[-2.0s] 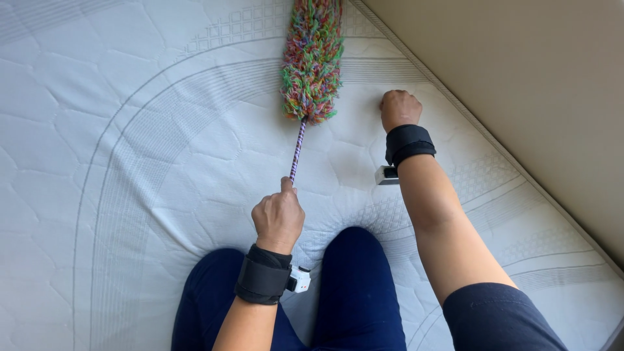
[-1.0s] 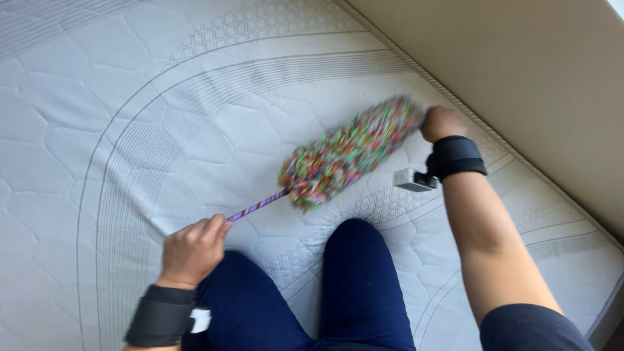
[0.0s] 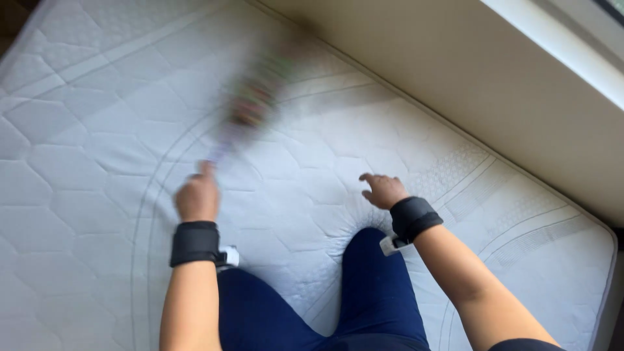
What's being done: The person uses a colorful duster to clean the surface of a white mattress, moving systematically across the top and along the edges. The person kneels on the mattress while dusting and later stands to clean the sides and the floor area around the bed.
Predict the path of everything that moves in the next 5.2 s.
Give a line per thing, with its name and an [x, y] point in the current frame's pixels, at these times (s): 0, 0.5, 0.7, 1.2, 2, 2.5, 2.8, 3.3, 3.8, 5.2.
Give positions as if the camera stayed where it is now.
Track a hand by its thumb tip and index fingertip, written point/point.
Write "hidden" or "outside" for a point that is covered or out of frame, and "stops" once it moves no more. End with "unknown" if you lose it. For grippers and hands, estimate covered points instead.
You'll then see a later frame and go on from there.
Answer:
multicolored fluffy duster: [259, 90] [223, 206] [251, 180] outside outside outside [169, 128] [248, 201] outside [272, 236]
left hand: [205, 173]/[201, 165] [112, 262]/[121, 255] [146, 219]/[153, 214] outside [10, 273]/[9, 274] [367, 316]/[366, 310] [127, 236]/[126, 227] [121, 271]/[123, 262] outside [155, 251]/[168, 243]
right hand: [365, 188]/[364, 173] [286, 180]/[293, 161] [277, 198]/[286, 171] [300, 235]/[308, 221] [389, 349]/[393, 328] outside/[401, 343] [327, 314]/[328, 301] [298, 296]/[302, 286] [286, 253]/[291, 250] [298, 287]/[301, 283]

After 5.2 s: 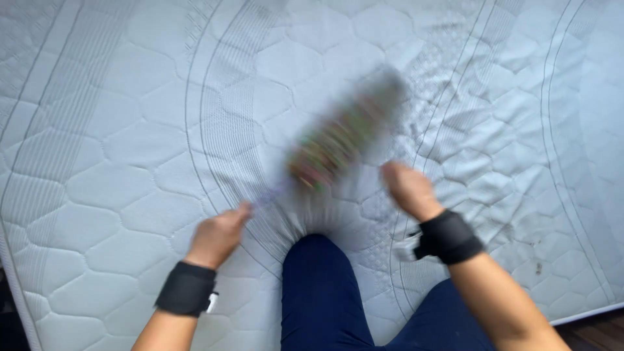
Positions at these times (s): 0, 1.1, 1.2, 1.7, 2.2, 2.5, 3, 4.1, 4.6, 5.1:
multicolored fluffy duster: [336, 141] [472, 256] [502, 238] [530, 164] [536, 143] [510, 157] [432, 194] outside outside outside
left hand: [242, 216]/[247, 203] [413, 210]/[424, 209] [425, 196]/[438, 195] [442, 217]/[441, 210] [456, 243]/[451, 231] [454, 236]/[451, 229] [384, 308]/[373, 301] outside outside outside
right hand: [389, 174]/[389, 171] [485, 236]/[505, 217] [496, 245]/[518, 227] [552, 310]/[575, 295] [551, 327]/[559, 308] [540, 317]/[541, 300] [518, 329]/[516, 313] outside outside outside

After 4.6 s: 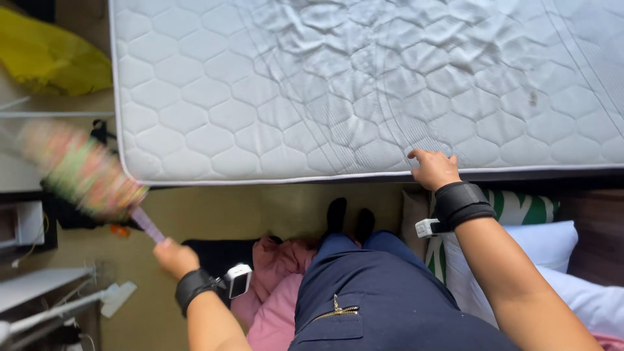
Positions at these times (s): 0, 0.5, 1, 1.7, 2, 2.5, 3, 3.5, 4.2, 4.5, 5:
multicolored fluffy duster: [90, 177] [186, 175] [348, 111] [203, 0] [267, 14] outside [587, 149] outside outside outside outside
left hand: [167, 240]/[167, 241] [212, 254]/[207, 255] [268, 170]/[269, 164] [199, 101]/[197, 96] [235, 92]/[236, 94] [204, 41]/[200, 40] [491, 106]/[498, 110] [554, 83]/[552, 79] [599, 64]/[594, 63] [580, 110]/[580, 108] [380, 84]/[373, 77]
right hand: [416, 171]/[411, 157] [408, 169]/[408, 160] [385, 143]/[389, 114] [322, 113]/[325, 92] [316, 107]/[317, 86] [398, 114]/[404, 96] [524, 162]/[537, 157] [565, 173]/[577, 165] [572, 180]/[583, 171] [566, 181]/[575, 173] [520, 136]/[527, 122]

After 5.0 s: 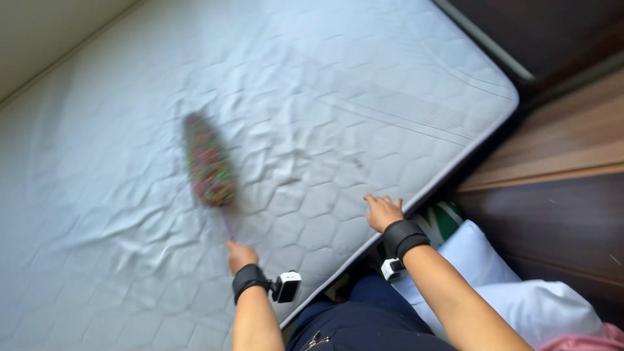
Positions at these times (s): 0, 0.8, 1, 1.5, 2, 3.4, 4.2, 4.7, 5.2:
multicolored fluffy duster: [210, 170] [323, 197] [317, 185] [191, 140] [397, 92] [303, 63] [344, 66] [390, 226] [313, 295]
left hand: [242, 247]/[233, 244] [262, 247]/[267, 238] [252, 239]/[261, 227] [224, 211]/[216, 203] [334, 155]/[339, 137] [306, 126]/[298, 121] [291, 141]/[292, 127] [312, 220]/[320, 217] [230, 321]/[239, 310]
right hand: [369, 215]/[367, 197] [319, 245]/[316, 222] [332, 240]/[328, 214] [363, 205]/[360, 184] [407, 119]/[405, 117] [378, 60]/[381, 64] [457, 152]/[460, 149] [430, 215]/[426, 211] [368, 288]/[371, 282]

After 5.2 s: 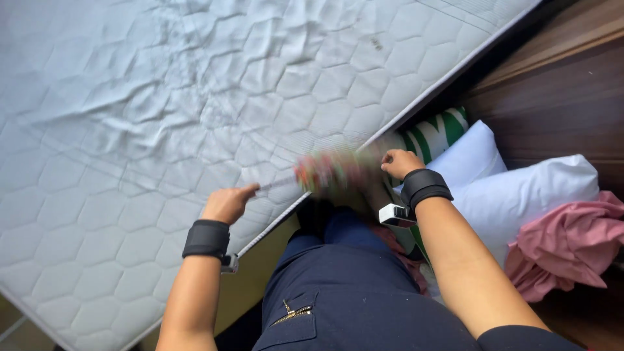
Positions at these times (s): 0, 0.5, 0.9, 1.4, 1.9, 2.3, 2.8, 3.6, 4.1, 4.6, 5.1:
multicolored fluffy duster: [330, 172] [255, 210] [301, 226] [268, 282] outside outside [292, 306] [370, 217] [294, 261] [294, 248] [420, 137]
left hand: [246, 192]/[253, 185] [197, 297]/[199, 283] [262, 242]/[272, 231] [222, 291]/[224, 290] outside outside outside/[244, 337] [296, 249]/[312, 233] [298, 228]/[296, 225] [316, 206]/[312, 203] [345, 162]/[359, 146]
right hand: [383, 167]/[386, 163] [357, 191]/[356, 186] [355, 217]/[358, 212] [311, 296]/[313, 287] [289, 310]/[290, 301] [306, 317]/[304, 306] [349, 319]/[348, 308] [393, 317]/[393, 308] [381, 289]/[381, 280] [387, 281]/[387, 272] [386, 254]/[384, 246]

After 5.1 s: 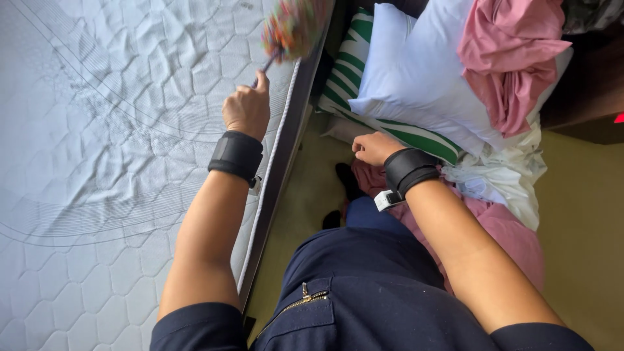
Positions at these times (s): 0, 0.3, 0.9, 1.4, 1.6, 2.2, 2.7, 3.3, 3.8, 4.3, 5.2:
multicolored fluffy duster: [292, 29] [302, 102] [334, 18] outside outside outside outside outside outside outside [310, 98]
left hand: [254, 93]/[257, 74] [279, 106]/[276, 110] [325, 29]/[314, 39] outside outside outside outside outside outside outside [292, 124]/[291, 130]
right hand: [359, 155]/[356, 151] [360, 128]/[358, 125] [396, 57]/[391, 58] [421, 50]/[418, 51] [406, 47]/[403, 47] [388, 49]/[387, 50] [372, 33]/[373, 34] [380, 33]/[379, 34] [374, 13]/[372, 9] [376, 35]/[374, 33] [368, 78]/[363, 77]

